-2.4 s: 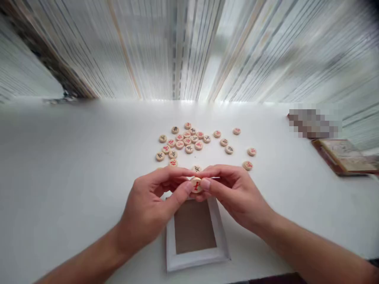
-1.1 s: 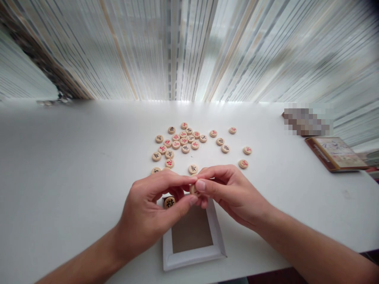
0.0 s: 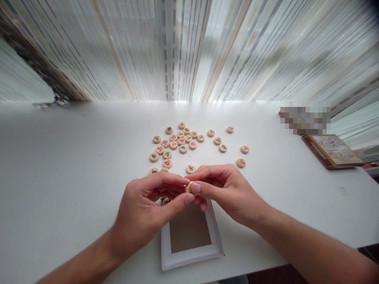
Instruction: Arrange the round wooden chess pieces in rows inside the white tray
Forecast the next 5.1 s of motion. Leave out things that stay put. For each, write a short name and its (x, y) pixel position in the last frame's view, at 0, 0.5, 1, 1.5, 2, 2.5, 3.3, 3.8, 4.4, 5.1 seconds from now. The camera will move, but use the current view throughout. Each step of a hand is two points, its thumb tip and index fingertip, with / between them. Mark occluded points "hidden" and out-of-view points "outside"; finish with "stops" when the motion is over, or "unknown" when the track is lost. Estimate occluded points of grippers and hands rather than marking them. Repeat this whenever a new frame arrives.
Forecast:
left hand: (196, 199)/(196, 188) (194, 198)/(196, 187) (194, 195)/(194, 181) (191, 190)/(194, 180) (194, 190)/(189, 181) (186, 189)/(191, 180) (192, 191)/(189, 176) (201, 195)/(197, 175) (192, 188)/(195, 177) (194, 191)/(189, 187)
right hand: (188, 196)/(185, 185) (186, 205)/(187, 187) (191, 199)/(183, 179) (189, 200)/(184, 173) (191, 196)/(185, 172) (192, 189)/(189, 175) (190, 194)/(188, 176) (193, 191)/(189, 179) (196, 194)/(192, 180) (194, 199)/(189, 183)

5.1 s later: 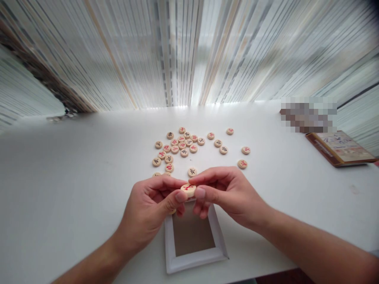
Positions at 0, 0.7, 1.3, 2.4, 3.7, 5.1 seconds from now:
round wooden chess piece with red character: (188, 191) (191, 195) (194, 196) (191, 190) (183, 208) (182, 207)
left hand: (192, 194)/(189, 190) (193, 202)/(198, 186) (193, 203)/(201, 189) (191, 188)/(192, 183) (177, 174)/(183, 188) (148, 153)/(155, 161)
right hand: (192, 201)/(188, 186) (186, 205)/(196, 198) (188, 212)/(198, 197) (198, 191)/(186, 193) (185, 211)/(184, 213) (202, 169)/(206, 179)

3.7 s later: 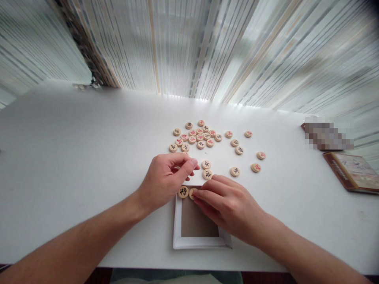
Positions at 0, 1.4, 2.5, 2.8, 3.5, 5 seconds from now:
round wooden chess piece with red character: (201, 123) (201, 123) (203, 123) (211, 123) (206, 166) (206, 168)
left hand: (197, 161)/(199, 175) (171, 136)/(175, 145) (176, 142)/(178, 151) (178, 142)/(179, 151) (204, 175)/(204, 165) (206, 177)/(211, 164)
right hand: (196, 197)/(193, 199) (220, 162)/(221, 173) (197, 120)/(199, 116) (203, 123)/(206, 121) (204, 172)/(203, 165) (208, 166)/(208, 163)

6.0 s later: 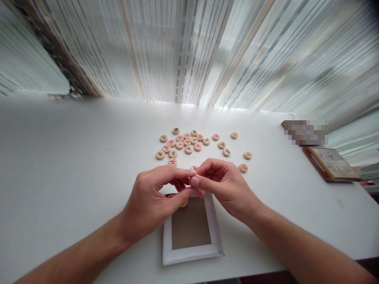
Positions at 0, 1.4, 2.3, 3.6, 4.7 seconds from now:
round wooden chess piece with red character: (192, 181) (193, 175) (192, 181) (194, 172) (194, 175)
left hand: (195, 190)/(203, 178) (193, 181)/(194, 171) (186, 179)/(195, 180) (189, 177)/(191, 169) (196, 182)/(195, 165)
right hand: (188, 190)/(197, 181) (193, 183)/(193, 173) (190, 183)/(190, 175) (197, 170)/(191, 166) (193, 183)/(194, 173)

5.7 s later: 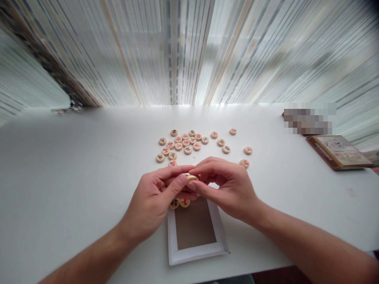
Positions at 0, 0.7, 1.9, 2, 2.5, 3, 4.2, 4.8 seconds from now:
round wooden chess piece with red character: (191, 179) (192, 181) (191, 181) (191, 180) (189, 178) (189, 175) (191, 186) (189, 192)
left hand: (194, 176)/(198, 167) (195, 183)/(195, 167) (194, 180)/(195, 166) (193, 180)/(195, 167) (192, 177)/(192, 166) (194, 179)/(191, 165) (195, 182)/(204, 176) (177, 164)/(192, 171)
right hand: (188, 186)/(188, 178) (188, 186)/(189, 179) (193, 178)/(190, 177) (193, 178)/(189, 176) (191, 181)/(188, 173) (191, 178)/(188, 172) (189, 189)/(182, 180) (191, 197)/(189, 189)

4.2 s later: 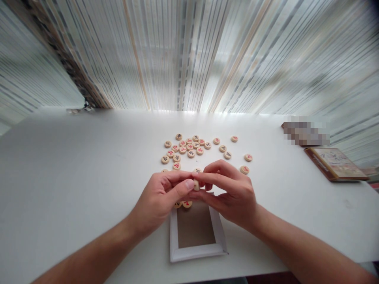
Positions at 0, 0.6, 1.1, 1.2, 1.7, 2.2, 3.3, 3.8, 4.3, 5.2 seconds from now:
round wooden chess piece with red character: (196, 185) (194, 189) (190, 200) stops
round wooden chess piece with black character: (208, 145) (208, 145) (208, 145) (208, 145) (208, 145) (208, 145) (208, 145) (210, 153) (212, 159) (194, 180)
left hand: (200, 181)/(207, 177) (184, 164)/(196, 171) (177, 158)/(186, 166) (176, 159)/(185, 167) (176, 159)/(185, 167) (177, 159)/(186, 167) (167, 153)/(171, 156) (171, 157)/(174, 159) (177, 163)/(181, 166) (195, 181)/(195, 178)
right hand: (194, 188)/(188, 178) (195, 195)/(194, 187) (189, 204)/(193, 201) (189, 204)/(192, 202) (189, 207)/(190, 204) (188, 205)/(192, 207) (216, 151)/(210, 145) (212, 157)/(206, 156) (212, 159)/(207, 158) (195, 184)/(194, 176)

